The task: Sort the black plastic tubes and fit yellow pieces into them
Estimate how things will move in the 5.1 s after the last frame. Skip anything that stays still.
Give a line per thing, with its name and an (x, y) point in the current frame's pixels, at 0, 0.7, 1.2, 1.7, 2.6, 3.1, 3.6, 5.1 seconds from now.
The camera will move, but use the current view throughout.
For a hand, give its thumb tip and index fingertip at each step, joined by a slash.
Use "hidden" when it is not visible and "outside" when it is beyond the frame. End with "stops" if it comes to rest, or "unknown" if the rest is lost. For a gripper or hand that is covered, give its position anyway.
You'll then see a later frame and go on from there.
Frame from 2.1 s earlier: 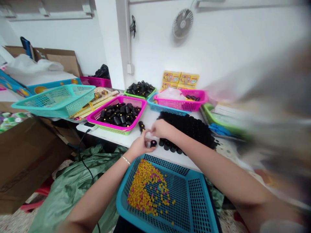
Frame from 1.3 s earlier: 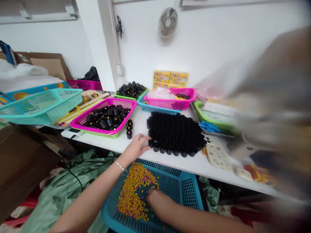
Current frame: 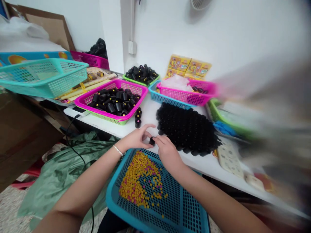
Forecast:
left hand: (151, 147)/(155, 127) (155, 146)/(154, 142) (153, 148)/(153, 129) (154, 149)/(155, 129) stops
right hand: (160, 144)/(149, 139) (175, 157)/(166, 153) (158, 141)/(154, 142) (156, 143)/(151, 144) (156, 139)/(152, 142) (156, 141)/(153, 142) (160, 142)/(163, 148) (159, 145)/(150, 141)

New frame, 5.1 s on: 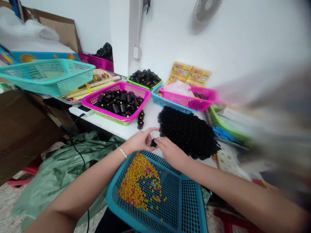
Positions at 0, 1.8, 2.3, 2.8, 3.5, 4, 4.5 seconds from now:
black plastic tube: (154, 143) (147, 125) stops
black plastic tube: hidden (164, 141) (160, 144) (159, 144) (158, 144) (144, 130) (143, 126)
small yellow piece: hidden hidden (162, 143) (159, 142) hidden hidden (143, 123)
left hand: (155, 148)/(159, 130) (169, 146)/(170, 137) (160, 150)/(160, 143) (158, 150)/(161, 137) (159, 150)/(160, 146) (148, 136)/(148, 130) (165, 137)/(166, 131)
right hand: (161, 146)/(152, 142) (156, 186)/(155, 190) (166, 144)/(163, 146) (161, 142)/(159, 141) (179, 135)/(176, 132) (160, 190)/(156, 188) unknown

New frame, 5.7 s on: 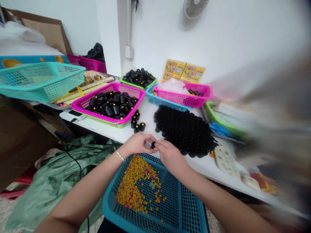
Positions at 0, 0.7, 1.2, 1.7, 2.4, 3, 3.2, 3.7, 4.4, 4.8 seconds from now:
black plastic tube: (152, 145) (154, 146) (141, 132) (139, 131) stops
black plastic tube: hidden (158, 129) (158, 129) (159, 129) (155, 145) (154, 147) stops
left hand: (155, 152)/(155, 143) (155, 152)/(154, 146) (142, 137)/(142, 133) (161, 132)/(163, 127) (157, 153)/(157, 146) (156, 155)/(154, 148) stops
right hand: (159, 147)/(153, 146) (160, 172)/(152, 168) (152, 194)/(150, 193) (155, 194)/(151, 196) (161, 159)/(158, 161) (160, 145)/(156, 148) (160, 146)/(156, 148) (158, 144)/(155, 146) (160, 151)/(153, 146) (161, 148)/(157, 143)

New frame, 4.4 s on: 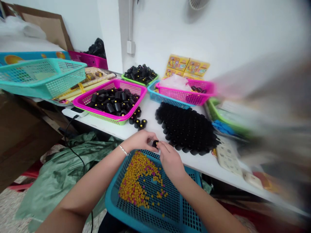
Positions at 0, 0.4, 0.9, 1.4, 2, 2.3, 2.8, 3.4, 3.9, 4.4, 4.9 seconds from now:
black plastic tube: (134, 117) (134, 117) (134, 117) (134, 117) (134, 117) (134, 117) (134, 117) (134, 117) (134, 117) (138, 115) (143, 116)
black plastic tube: (138, 123) (138, 123) (138, 123) (138, 123) (138, 123) (138, 123) (138, 123) (138, 123) (138, 123) (139, 119) (144, 120)
black plastic tube: (155, 144) (156, 146) (155, 145) (155, 145) (156, 146) (156, 146) (154, 146) (155, 146) (142, 133) (143, 124) (145, 125)
left hand: (158, 152)/(156, 144) (158, 154)/(155, 145) (158, 154)/(154, 146) (157, 153)/(154, 145) (158, 154)/(154, 146) (159, 154)/(155, 145) (158, 153)/(154, 145) (157, 151)/(157, 144) (149, 132)/(133, 115) (148, 124)/(138, 107) (149, 126)/(145, 108)
right hand: (162, 148)/(154, 143) (163, 145)/(159, 140) (158, 144)/(155, 147) (159, 144)/(154, 147) (160, 144)/(154, 147) (164, 149)/(153, 145) (161, 150)/(152, 145) (173, 179)/(165, 178) (164, 161)/(156, 155) (137, 106)/(138, 104) (143, 106)/(141, 106)

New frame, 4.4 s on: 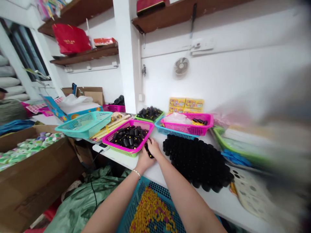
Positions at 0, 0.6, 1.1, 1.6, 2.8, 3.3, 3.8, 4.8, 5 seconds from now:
black plastic tube: (147, 148) (151, 148) (132, 130) hidden hidden hidden hidden hidden hidden
black plastic tube: (150, 151) (153, 151) (136, 130) hidden hidden hidden hidden hidden hidden
black plastic tube: (148, 151) (152, 152) (131, 130) hidden hidden hidden hidden hidden hidden
black plastic tube: (150, 154) (153, 155) (133, 131) hidden hidden hidden hidden hidden hidden
black plastic tube: (152, 156) (153, 156) (131, 132) (119, 134) hidden hidden hidden hidden hidden
black plastic tube: hidden hidden hidden hidden (166, 157) (172, 164) (173, 167) (155, 173) (155, 173)
left hand: (156, 156)/(147, 141) (156, 157)/(152, 141) (136, 135)/(133, 124) (123, 135)/(124, 130) (171, 149)/(170, 148) (176, 164)/(176, 162) (176, 164)/(180, 160) (157, 179)/(155, 170) (158, 179)/(156, 170)
right hand: (146, 140)/(147, 138) (150, 140)/(149, 140) (143, 120)/(145, 119) unknown

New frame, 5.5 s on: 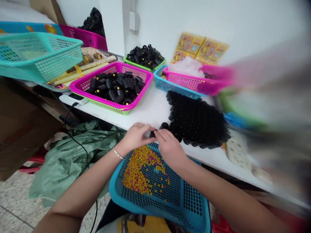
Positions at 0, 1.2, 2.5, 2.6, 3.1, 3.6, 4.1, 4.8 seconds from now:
black plastic tube: (152, 134) (148, 116) stops
black plastic tube: (164, 126) (156, 131) (156, 132) (155, 132) (156, 131) (156, 131) (153, 130) (149, 118)
left hand: (155, 139)/(154, 131) (157, 137)/(158, 128) (156, 139)/(153, 115) (156, 139)/(153, 116) (157, 138)/(155, 116) (157, 137)/(152, 115) (153, 134)/(155, 128) (169, 139)/(166, 134)
right hand: (160, 138)/(151, 133) (162, 166)/(158, 168) unknown

